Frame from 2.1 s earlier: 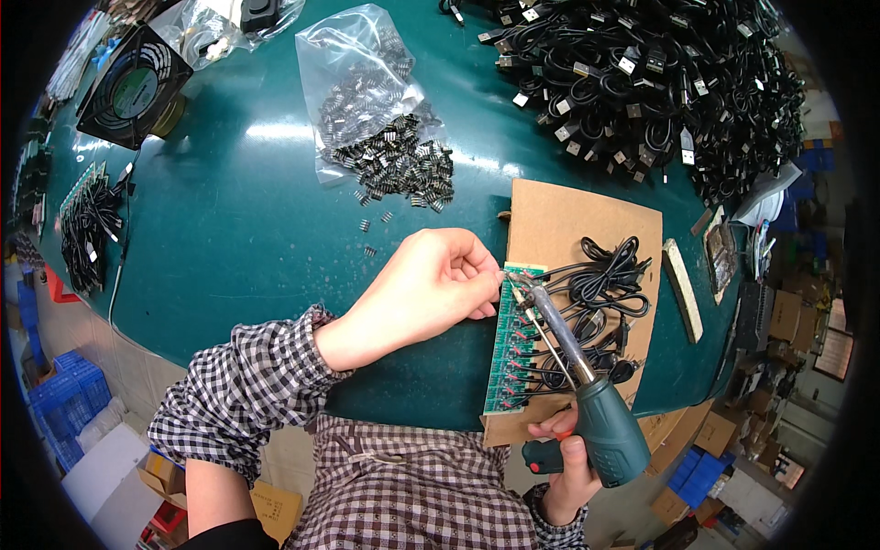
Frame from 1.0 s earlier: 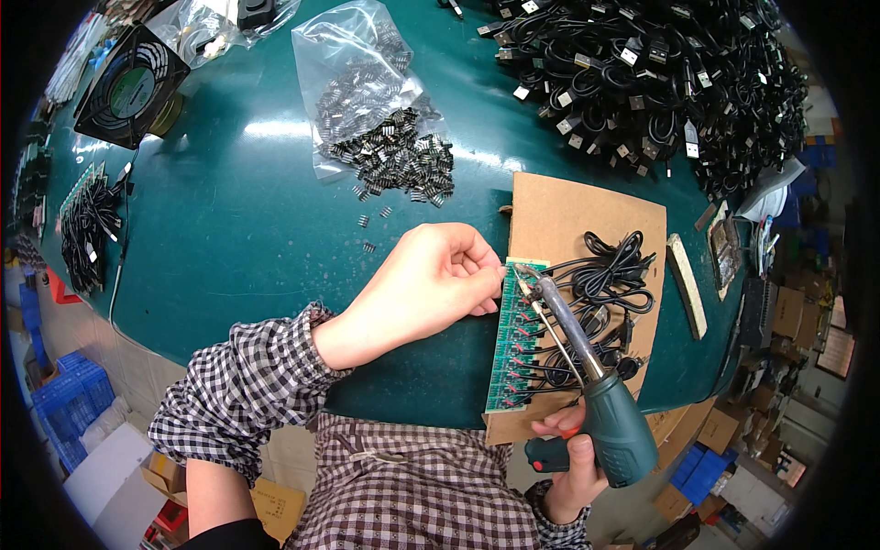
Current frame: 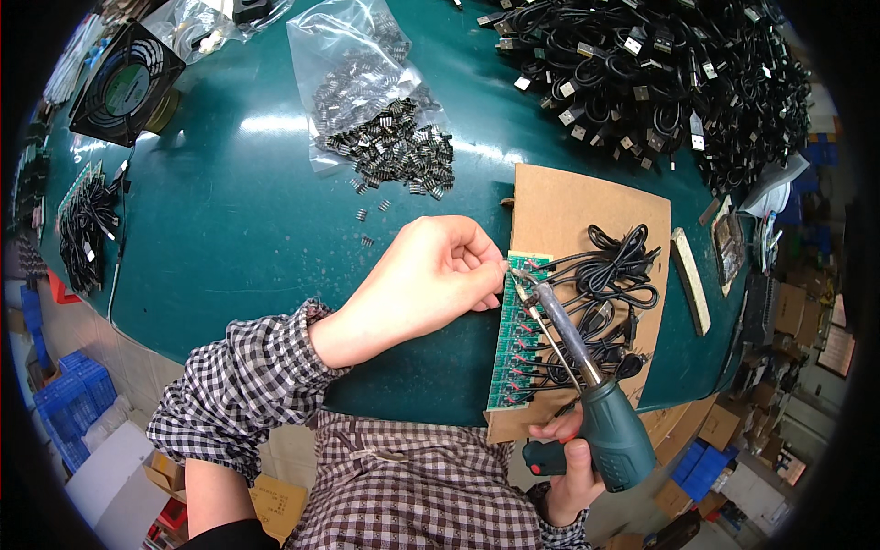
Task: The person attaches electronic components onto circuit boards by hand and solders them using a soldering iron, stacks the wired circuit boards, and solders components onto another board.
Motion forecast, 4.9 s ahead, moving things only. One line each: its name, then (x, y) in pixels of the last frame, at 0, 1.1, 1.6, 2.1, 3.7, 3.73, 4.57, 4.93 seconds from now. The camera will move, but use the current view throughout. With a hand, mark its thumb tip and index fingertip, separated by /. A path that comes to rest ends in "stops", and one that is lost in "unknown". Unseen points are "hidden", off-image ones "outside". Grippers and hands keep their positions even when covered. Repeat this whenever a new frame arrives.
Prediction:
green soldering gun: (605, 411) (640, 402) (638, 403) (638, 409) (619, 397) (620, 397) (645, 415) (627, 418)
small black pin connector: (384, 206) (384, 206) (384, 206) hidden (543, 421) (543, 420) (502, 281) (503, 282)
left hand: (503, 268)/(495, 270) (379, 249)/(375, 236) (384, 209)/(372, 200) (428, 246)/(413, 234) (524, 424)/(529, 412) (525, 424)/(530, 411) (499, 283)/(488, 285) (504, 279)/(491, 287)
right hand: (577, 440)/(577, 412) (619, 440)/(606, 401) (622, 441)/(607, 390) (617, 447)/(604, 393) (538, 405)/(557, 399) (539, 403)/(558, 397) (612, 442)/(609, 404) (601, 446)/(602, 397)

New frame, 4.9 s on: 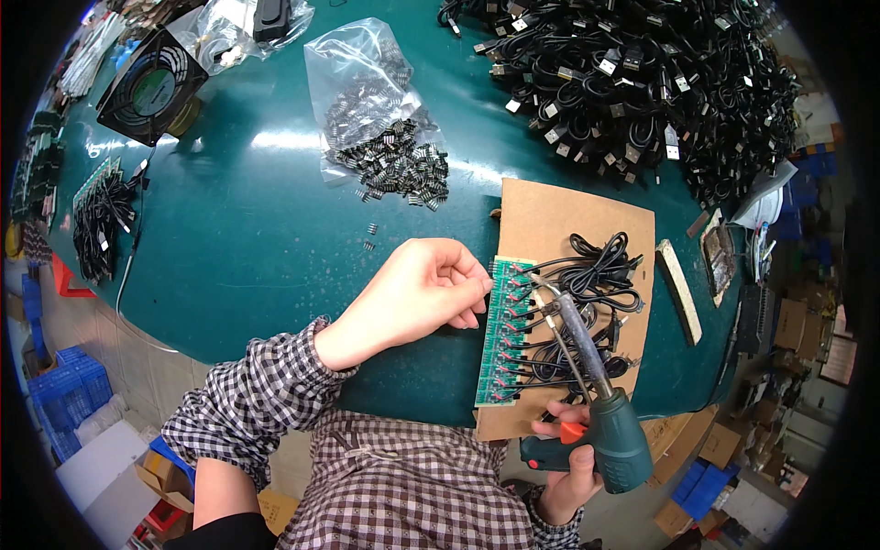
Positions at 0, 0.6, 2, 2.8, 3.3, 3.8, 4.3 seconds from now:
green soldering gun: (612, 417) (599, 418) (587, 413) (584, 420) (587, 414) (583, 419) (591, 420)
right hand: (586, 443)/(588, 398) (570, 444)/(575, 403) (553, 435)/(554, 412) (554, 440)/(557, 414) (556, 436)/(565, 398) (552, 443)/(555, 411) (563, 444)/(558, 425)

